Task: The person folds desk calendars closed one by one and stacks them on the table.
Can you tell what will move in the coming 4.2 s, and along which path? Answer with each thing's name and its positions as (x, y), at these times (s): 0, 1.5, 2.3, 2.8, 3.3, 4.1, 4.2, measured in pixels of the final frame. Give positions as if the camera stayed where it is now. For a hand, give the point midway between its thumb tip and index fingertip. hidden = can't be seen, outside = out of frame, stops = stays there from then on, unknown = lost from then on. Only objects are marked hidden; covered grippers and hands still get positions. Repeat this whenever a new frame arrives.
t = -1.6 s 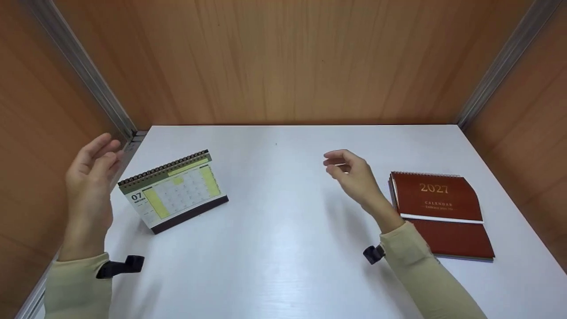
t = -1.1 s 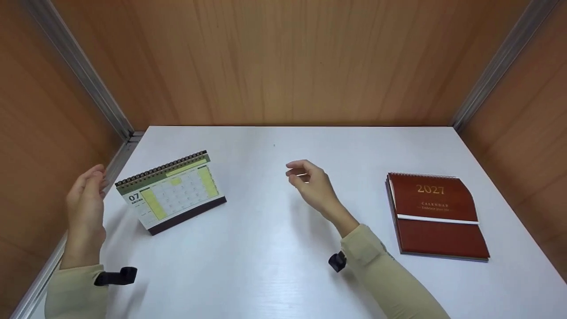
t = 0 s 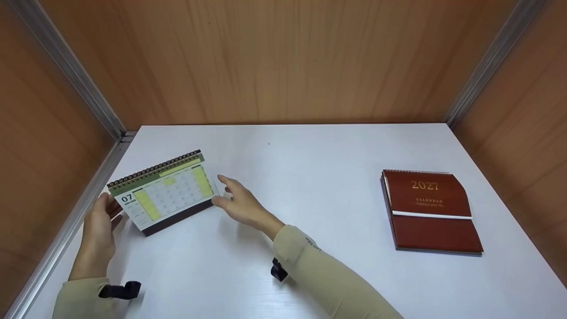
left hand: (110, 192) (100, 170) (85, 159) (81, 166) (83, 174) (89, 185) (89, 186)

